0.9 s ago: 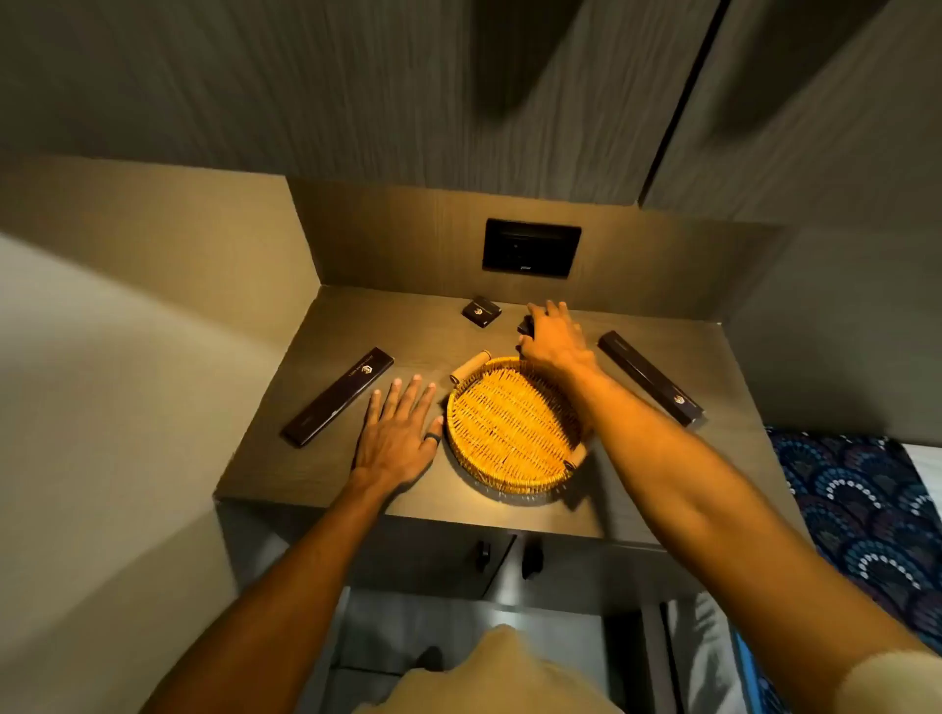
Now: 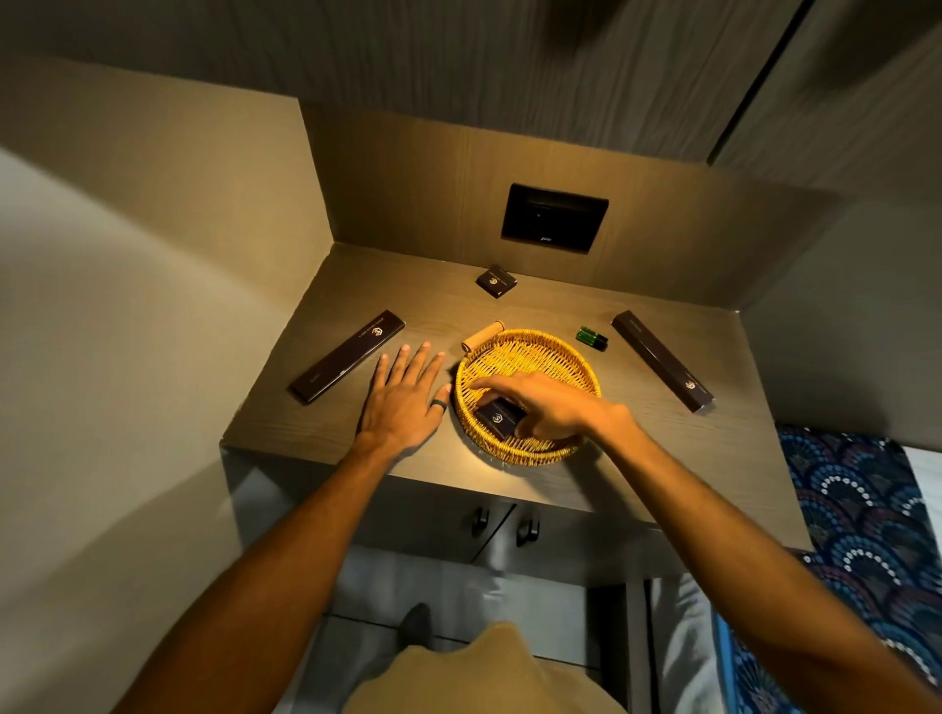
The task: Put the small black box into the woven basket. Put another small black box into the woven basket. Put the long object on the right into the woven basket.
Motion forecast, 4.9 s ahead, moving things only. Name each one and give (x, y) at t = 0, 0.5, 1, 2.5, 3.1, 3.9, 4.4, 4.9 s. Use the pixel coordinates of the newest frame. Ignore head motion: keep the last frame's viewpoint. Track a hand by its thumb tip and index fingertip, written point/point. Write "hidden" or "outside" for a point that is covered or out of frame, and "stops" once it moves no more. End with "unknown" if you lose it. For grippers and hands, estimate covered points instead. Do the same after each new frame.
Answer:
small black box: (496, 281) (496, 281) (483, 279) (525, 396) stops
long dark brown box: (662, 361) (662, 361) (662, 361) (662, 361) (647, 320) (579, 404) stops
long dark brown box: (347, 356) (347, 356) (347, 356) (347, 356) (347, 356) (347, 356) (347, 356) (341, 313)
left hand: (446, 385)/(440, 348) (446, 384)/(440, 347) (447, 381)/(442, 343) (447, 382)/(442, 344) (447, 382)/(442, 344) (447, 382)/(442, 344) (438, 397)/(427, 371) (436, 387)/(432, 349)
right hand: (523, 436)/(477, 380) (498, 331)/(502, 280) (479, 295)/(497, 269) (629, 341)/(677, 305) (682, 343)/(674, 309) (611, 388)/(582, 344) (369, 364)/(357, 308) (380, 314)/(359, 277)

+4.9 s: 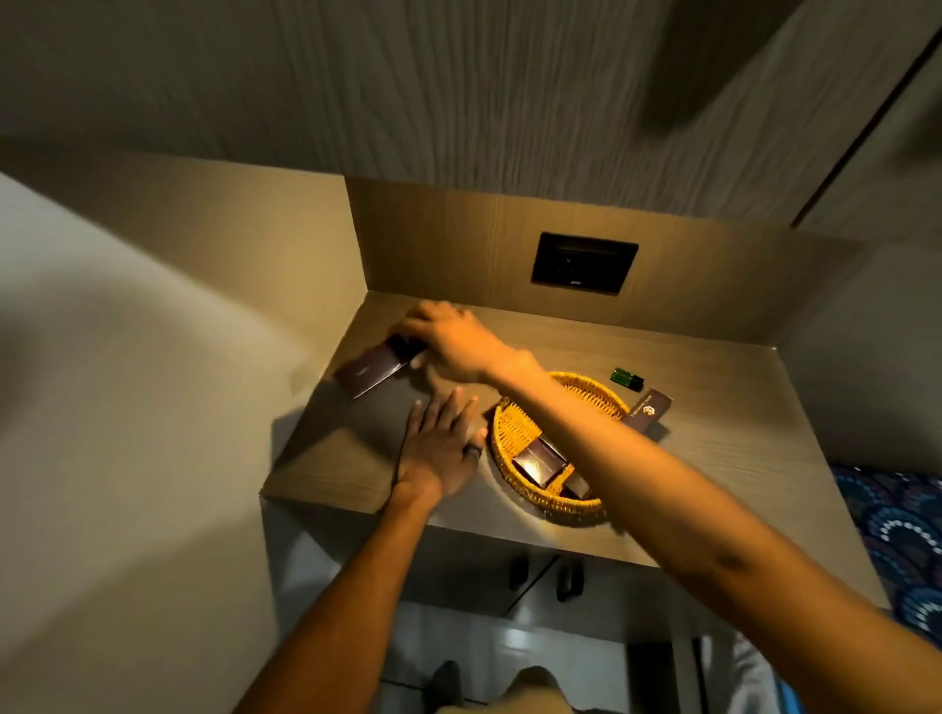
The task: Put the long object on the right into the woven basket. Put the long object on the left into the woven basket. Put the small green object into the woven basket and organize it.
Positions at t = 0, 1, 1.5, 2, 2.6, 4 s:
long dark brown box: (383, 362) (545, 409) (556, 403) stops
small green bottle: (627, 380) (628, 379) (628, 378) (612, 355) hidden (575, 397)
left hand: (473, 433)/(467, 394) (481, 430)/(473, 393) (481, 430)/(473, 393) (481, 430)/(473, 393) (482, 430)/(474, 394) (519, 422)/(514, 365)
right hand: (420, 362)/(399, 327) (575, 405)/(546, 364) (632, 388)/(635, 376) (610, 367)/(607, 351) (596, 432)/(599, 413) (621, 418)/(634, 380)

